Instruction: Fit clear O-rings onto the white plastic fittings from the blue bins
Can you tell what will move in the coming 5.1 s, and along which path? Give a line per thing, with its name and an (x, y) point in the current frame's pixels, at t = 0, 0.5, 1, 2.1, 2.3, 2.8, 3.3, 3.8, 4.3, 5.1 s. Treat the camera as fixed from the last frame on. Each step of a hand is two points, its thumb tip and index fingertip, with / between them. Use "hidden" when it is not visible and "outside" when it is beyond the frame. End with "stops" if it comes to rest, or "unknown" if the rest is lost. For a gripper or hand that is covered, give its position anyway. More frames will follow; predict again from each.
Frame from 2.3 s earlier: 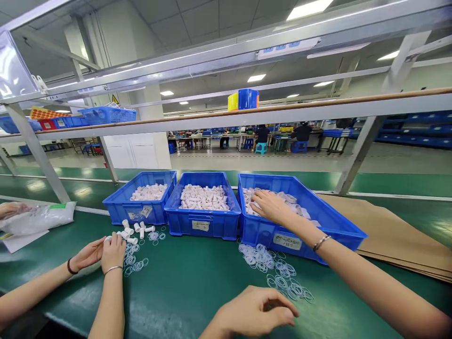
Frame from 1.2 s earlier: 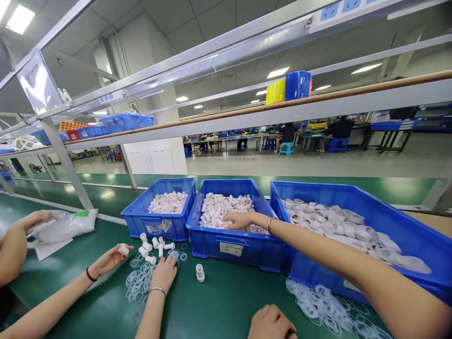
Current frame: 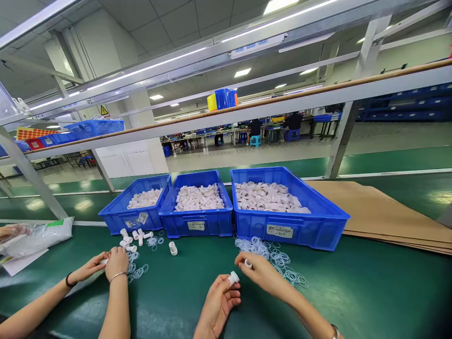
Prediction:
white plastic fitting: (233, 279) (222, 281) (228, 283) (187, 278) (181, 277) (166, 276) stops
white plastic fitting: (248, 264) (251, 243) (245, 276) (242, 286) (241, 289) (228, 268) (225, 260) (233, 266) (236, 270) (234, 277)
left hand: (230, 276)/(232, 277) (222, 274)/(222, 268) (231, 283)/(229, 276) (188, 277)/(189, 279) (167, 276)/(173, 273) (231, 266)/(234, 267) (227, 258)/(224, 252) (236, 266)/(233, 256) (240, 271)/(238, 266) (231, 271)/(233, 271)
right hand: (245, 263)/(239, 264) (250, 241)/(247, 243) (230, 275)/(233, 283) (226, 278)/(226, 289) (230, 289)/(228, 293) (237, 273)/(228, 268) (250, 246)/(248, 248) (244, 253)/(245, 258) (240, 262)/(241, 270) (237, 270)/(233, 273)

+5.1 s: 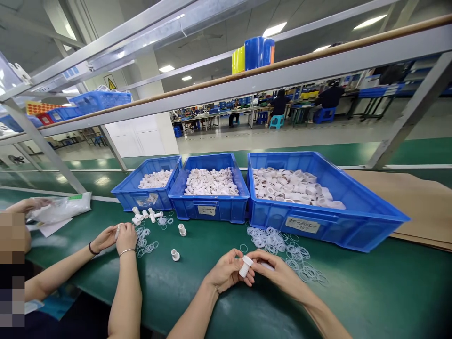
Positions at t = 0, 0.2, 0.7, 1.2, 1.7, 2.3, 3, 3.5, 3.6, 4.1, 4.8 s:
white plastic fitting: (246, 266) (248, 278) (214, 260) (189, 248) stops
white plastic fitting: hidden hidden (269, 270) (246, 273) (224, 257) (233, 264) (232, 268) (168, 245) stops
left hand: (243, 260)/(244, 259) (240, 266)/(243, 264) (194, 250)/(198, 245) (254, 281)/(257, 271) (220, 240)/(223, 239) (240, 267)/(236, 258) (230, 259)/(232, 259) (172, 238)/(171, 241) (176, 238)/(174, 237) (262, 264)/(267, 269) (244, 251)/(246, 247)
right hand: (251, 261)/(245, 263) (250, 264)/(248, 271) (261, 246)/(250, 248) (246, 243)/(230, 244) (238, 257)/(234, 257) (237, 259)/(239, 269) (238, 263)/(233, 265) (242, 254)/(240, 254) (244, 251)/(242, 252) (219, 193)/(219, 190) (216, 188)/(217, 185)

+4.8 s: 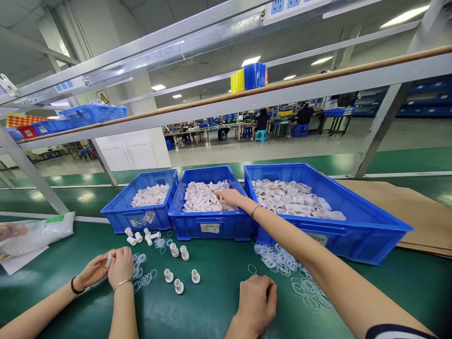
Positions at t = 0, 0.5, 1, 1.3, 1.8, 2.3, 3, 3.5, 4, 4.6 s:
white plastic fitting: hidden (232, 226) (228, 281) (234, 289) (250, 302) (253, 301) (255, 301) (266, 312) (264, 313) (261, 311)
white plastic fitting: hidden (242, 238) (241, 291) (246, 305) (257, 330) (260, 327) (261, 321) (264, 330) outside outside
white plastic fitting: hidden (246, 225) (277, 278) (279, 283) (283, 290) (283, 285) (286, 299) (289, 298) (287, 303) (285, 305)
left hand: (257, 276)/(257, 271) (242, 261)/(254, 259) (236, 277)/(239, 276) (248, 294)/(245, 282) (261, 297)/(256, 299) (209, 279)/(201, 285) (260, 299)/(256, 301) (270, 315)/(272, 307) (267, 312)/(257, 291) (265, 311)/(263, 301)
right hand: (217, 203)/(218, 200) (236, 223)/(232, 224) (265, 272)/(256, 273) (254, 268)/(249, 267) (266, 284)/(266, 290) (271, 287)/(270, 291) (272, 289)/(272, 298) (273, 289)/(273, 298) (270, 296)/(267, 296) (269, 299)/(267, 304)

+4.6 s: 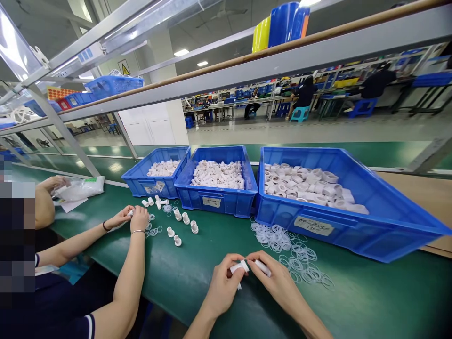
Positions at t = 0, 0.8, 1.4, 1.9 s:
white plastic fitting: (240, 267) (242, 266) (213, 261) (167, 255)
white plastic fitting: (239, 285) (236, 286) (205, 281) hidden
left hand: (243, 267)/(245, 261) (239, 262)/(240, 269) (214, 263)/(211, 264) (173, 205)/(170, 206)
right hand: (249, 260)/(248, 264) (244, 266)/(241, 264) (251, 259)/(246, 259) (280, 243)/(274, 244)

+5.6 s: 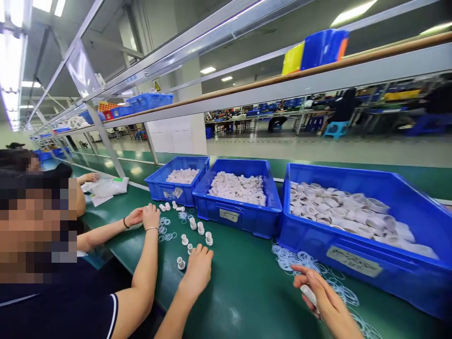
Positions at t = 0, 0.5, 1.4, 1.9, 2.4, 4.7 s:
white plastic fitting: (309, 296) (296, 293) (275, 288) (277, 291) (272, 287) hidden
left hand: (204, 260)/(211, 260) (299, 326)/(299, 296) (283, 292)/(278, 285) (286, 299)/(280, 282) (277, 285)/(272, 280) (208, 221)/(216, 223)
right hand: (303, 268)/(291, 265) (286, 276)/(268, 268) (297, 279)/(297, 283) (281, 281)/(279, 290) (280, 284)/(284, 295) (242, 199)/(244, 197)

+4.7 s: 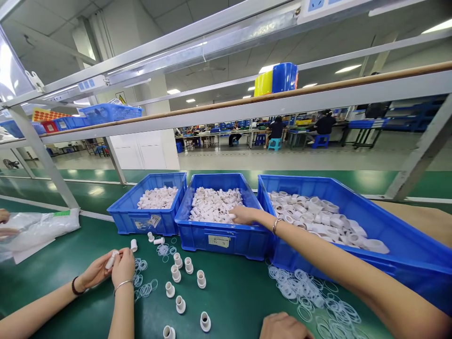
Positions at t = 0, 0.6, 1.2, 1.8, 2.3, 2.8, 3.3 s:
white plastic fitting: hidden (277, 289) (297, 325) (291, 311) (295, 320) (308, 337) (304, 333)
white plastic fitting: hidden (289, 298) (285, 331) (274, 313) (276, 319) (286, 332) (287, 332)
pair of white plastic fittings: hidden (283, 266) (346, 307) (322, 332) (334, 328) (329, 334) outside
left hand: (199, 261)/(209, 261) (267, 286)/(298, 307) (303, 329)/(300, 323) (292, 315)/(298, 316) (300, 316)/(295, 324) outside/(301, 332) outside/(310, 329)
right hand: (228, 219)/(229, 217) (272, 268)/(268, 267) (326, 298)/(317, 297) (327, 331)/(312, 328) (313, 315)/(313, 325) (308, 322)/(311, 335) (314, 328)/outside

